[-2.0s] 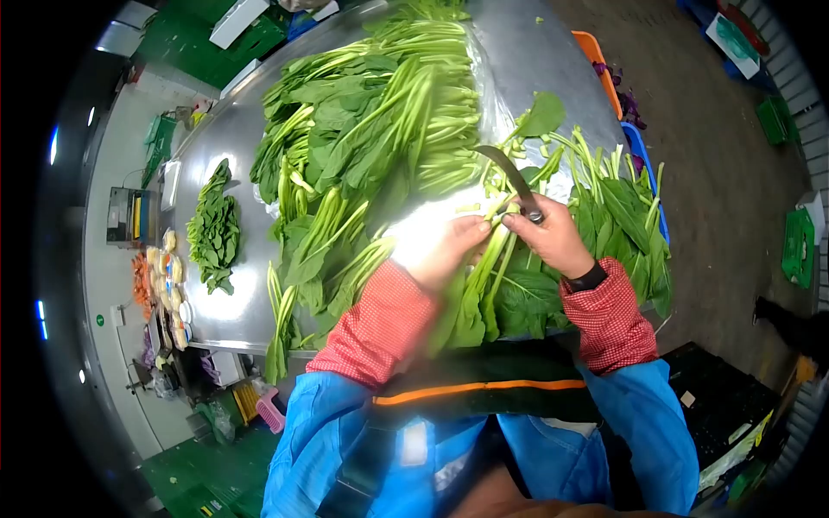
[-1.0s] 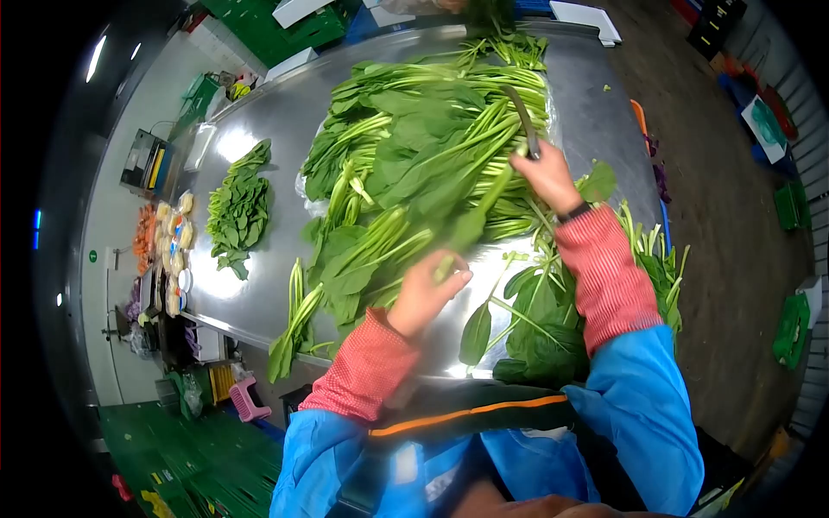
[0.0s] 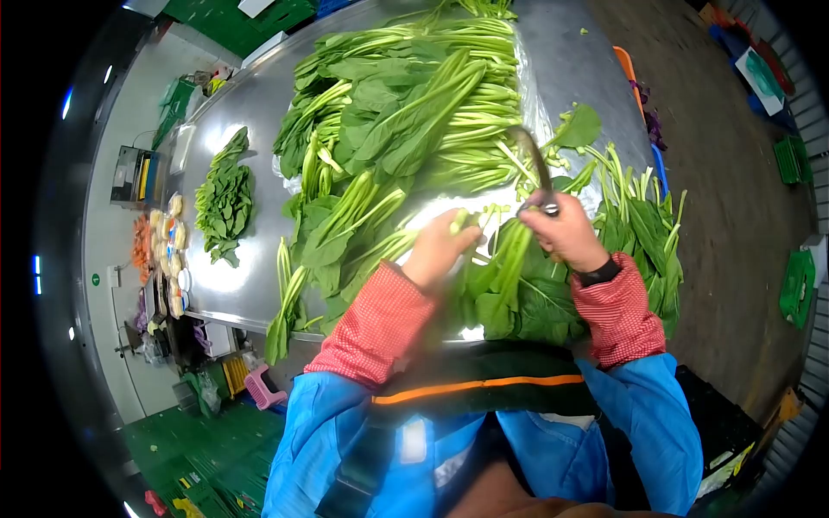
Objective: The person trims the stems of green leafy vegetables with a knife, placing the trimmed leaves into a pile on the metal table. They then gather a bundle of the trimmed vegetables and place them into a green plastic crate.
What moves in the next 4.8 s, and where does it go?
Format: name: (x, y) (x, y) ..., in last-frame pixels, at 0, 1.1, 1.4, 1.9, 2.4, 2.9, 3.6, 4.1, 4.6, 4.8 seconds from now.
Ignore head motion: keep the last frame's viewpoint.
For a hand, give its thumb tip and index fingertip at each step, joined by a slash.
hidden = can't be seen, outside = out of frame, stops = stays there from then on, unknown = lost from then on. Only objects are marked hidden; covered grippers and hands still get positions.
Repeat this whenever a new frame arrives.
curved knife: (539, 166) (487, 52) (549, 112) (562, 197) (596, 186) (582, 221) hidden hidden hidden hidden
bunch of leafy greens: (453, 269) (436, 266) (431, 265) (501, 258) (526, 266) (576, 316) (549, 474) (521, 353) (572, 360) (589, 368)
leafy green stalk: (421, 119) (427, 116) (518, 190) (522, 253) hidden hidden hidden hidden hidden hidden
left hand: (475, 234)/(470, 212) (464, 224)/(460, 215) (452, 200)/(447, 177) (526, 217)/(523, 193) (547, 249)/(535, 212) (568, 264)/(575, 209) (530, 411)/(582, 372) (515, 258)/(539, 227) (568, 262)/(588, 235) (589, 274)/(607, 242)
right hand: (523, 217)/(522, 216) (464, 84)/(474, 88) (521, 163)/(526, 128) (572, 215)/(579, 205) (577, 224)/(572, 205) (579, 258)/(579, 228) (621, 279)/(648, 263) (571, 299)/(575, 296) (586, 301)/(586, 297) (593, 301)/(593, 299)

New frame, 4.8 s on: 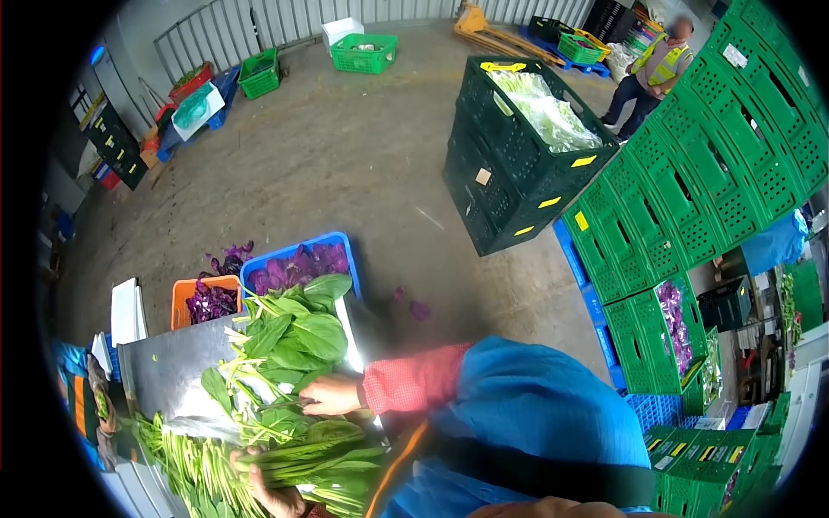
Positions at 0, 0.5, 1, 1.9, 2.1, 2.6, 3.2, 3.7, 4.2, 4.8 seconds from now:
curved knife: hidden hidden hidden hidden (287, 407) (289, 474) (293, 472) (283, 425) (252, 466) (251, 465)
bunch of leafy greens: (308, 460) (305, 455) (307, 456) (289, 515) outside outside outside stops
bunch of leafy greens: hidden hidden hidden hidden hidden hidden hidden (304, 459) (293, 479) (307, 492)
left hand: (251, 465)/(236, 445) (249, 464)/(233, 443) (250, 465)/(231, 441) outside outside outside outside (255, 452)/(256, 457) (271, 480)/(261, 471) (290, 490)/(282, 480)
right hand: (306, 411)/(312, 403) (309, 414)/(313, 406) (313, 415)/(316, 408) (297, 419)/(311, 418) (307, 425)/(309, 422) (314, 483)/(317, 481) (312, 483)/(312, 479) (301, 438)/(306, 435) (259, 448)/(247, 448) (270, 466)/(266, 456)

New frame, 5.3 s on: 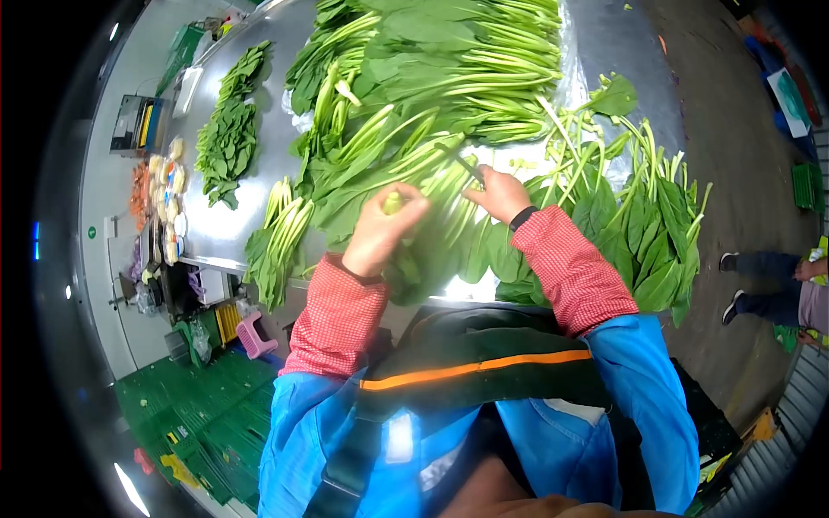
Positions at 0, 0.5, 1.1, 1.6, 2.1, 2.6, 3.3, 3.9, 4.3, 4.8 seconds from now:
curved knife: (464, 164) (536, 180) (554, 167) (513, 154) (463, 159) (468, 159) (568, 151) (520, 163) (516, 176) (430, 155)
bunch of leafy greens: (404, 246) (464, 256) (491, 265) (487, 252) (448, 256) (421, 231) (479, 252) (481, 251) (464, 250) (407, 255)
left hand: (423, 200)/(419, 202) (498, 205)/(495, 184) (523, 214)/(518, 206) (502, 225)/(501, 181) (447, 222)/(450, 201) (426, 228)/(421, 199) (495, 223)/(492, 190) (499, 228)/(495, 201) (468, 220)/(457, 208) (421, 245)/(423, 190)
right hand: (464, 192)/(482, 176) (539, 195)/(541, 177) (548, 212)/(547, 187) (508, 201)/(503, 188) (467, 194)/(471, 184) (468, 206)/(472, 183) (560, 186)/(562, 176) (504, 215)/(510, 194) (511, 234)/(511, 228) (417, 206)/(419, 196)

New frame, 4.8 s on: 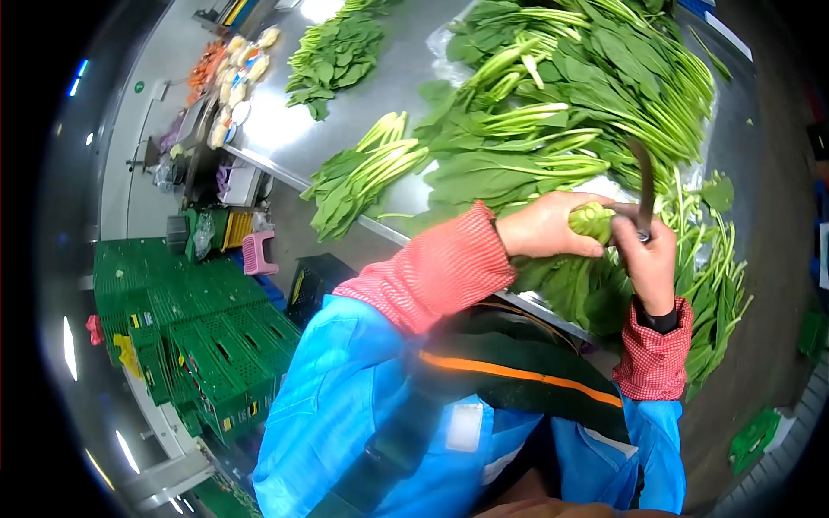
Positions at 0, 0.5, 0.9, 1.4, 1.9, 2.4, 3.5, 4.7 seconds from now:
curved knife: (645, 185) (616, 179) (598, 175) (642, 217) (641, 216) (606, 182) (655, 222) (658, 196)
bunch of leafy greens: (580, 256) (360, 154) (369, 164) stops
bunch of leafy greens: (518, 179) (526, 175) (547, 186) (595, 253) (546, 212) (525, 222) (583, 264) (592, 238)
left hand: (602, 254)/(620, 208) (397, 161)/(377, 117) (561, 207)/(575, 182) (636, 229)/(638, 216) (567, 178)/(566, 160) (563, 209)/(563, 184) (609, 255)/(610, 235) (613, 226)/(615, 200)
right hand: (615, 219)/(613, 210) (593, 185)/(596, 166) (597, 211)/(605, 196) (656, 242)/(661, 235) (637, 221)/(643, 218) (599, 199)/(606, 188) (636, 264)/(638, 253) (649, 217)/(656, 207)

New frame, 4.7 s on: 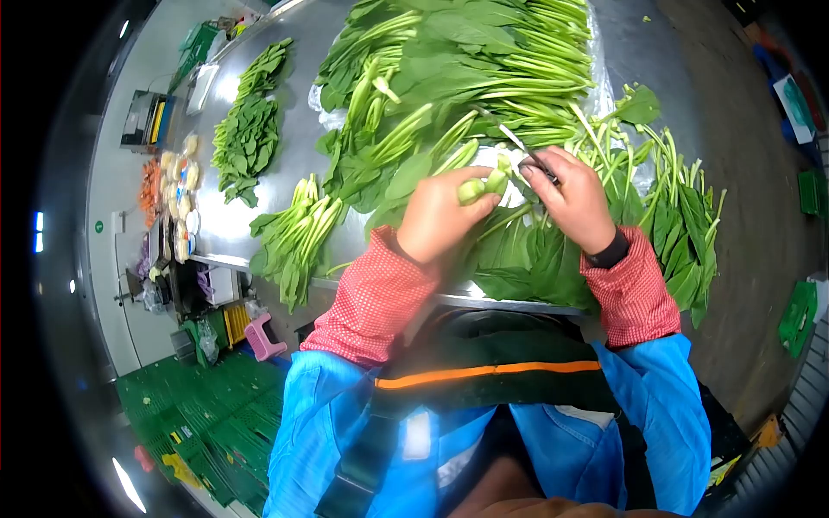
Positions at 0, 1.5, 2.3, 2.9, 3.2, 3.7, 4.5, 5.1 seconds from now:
curved knife: (526, 150) hidden (493, 176) (513, 144) (498, 138) (470, 129) (503, 148) (524, 161)
bunch of leafy greens: (469, 227) (276, 234) (290, 238) stops
bunch of leafy greens: (421, 184) (411, 202) (459, 244) (482, 242) (439, 239) (443, 229) (472, 193) (475, 228)
leafy green stalk: hidden hidden (426, 154) (426, 154) (422, 154) (414, 128) (480, 139) hidden
left hand: (494, 203)/(486, 176) (304, 216)/(280, 194) (473, 201)/(476, 182) (463, 202)/(447, 169) (446, 204)/(447, 194) (470, 192)/(463, 162) (509, 149)/(507, 137) (502, 196)/(501, 184)
right hand: (525, 176)/(530, 163) (474, 171)/(470, 154) (520, 189)/(524, 179) (502, 190)/(506, 184) (465, 144)/(467, 134) (475, 161)/(480, 156) (573, 178)/(576, 174) (534, 192)/(537, 183)

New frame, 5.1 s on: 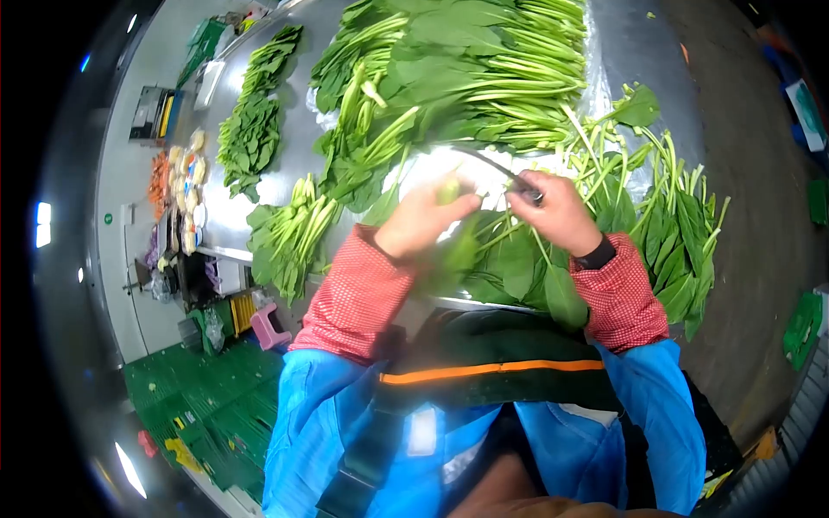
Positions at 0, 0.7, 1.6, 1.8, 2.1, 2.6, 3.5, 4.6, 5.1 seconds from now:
curved knife: (500, 168) (445, 180) (437, 170) (420, 150) (413, 142) (403, 131) hidden (458, 140) (379, 170)
bunch of leafy greens: (451, 236) (362, 247) (410, 248) (372, 253) (339, 249) (363, 237) (386, 248) (401, 236) (363, 233)
leafy green stalk: hidden hidden (365, 153) (365, 153) (364, 155) (361, 165) (376, 172) (427, 237) hidden
left hand: (475, 205)/(477, 192) (376, 223)/(372, 210) (413, 214)/(411, 205) (372, 215)/(377, 205) (312, 213)/(326, 203) (373, 202)/(366, 198) (393, 226)/(391, 209) (433, 194)/(437, 171) (381, 220)/(384, 191)
right hand: (509, 201)/(515, 191) (449, 187)/(450, 179) (427, 212)/(436, 209) (421, 179)/(432, 169) (415, 114)/(412, 111) (419, 146)/(421, 132) (440, 149)/(433, 139) (442, 184)/(450, 168) (388, 204)/(398, 192)

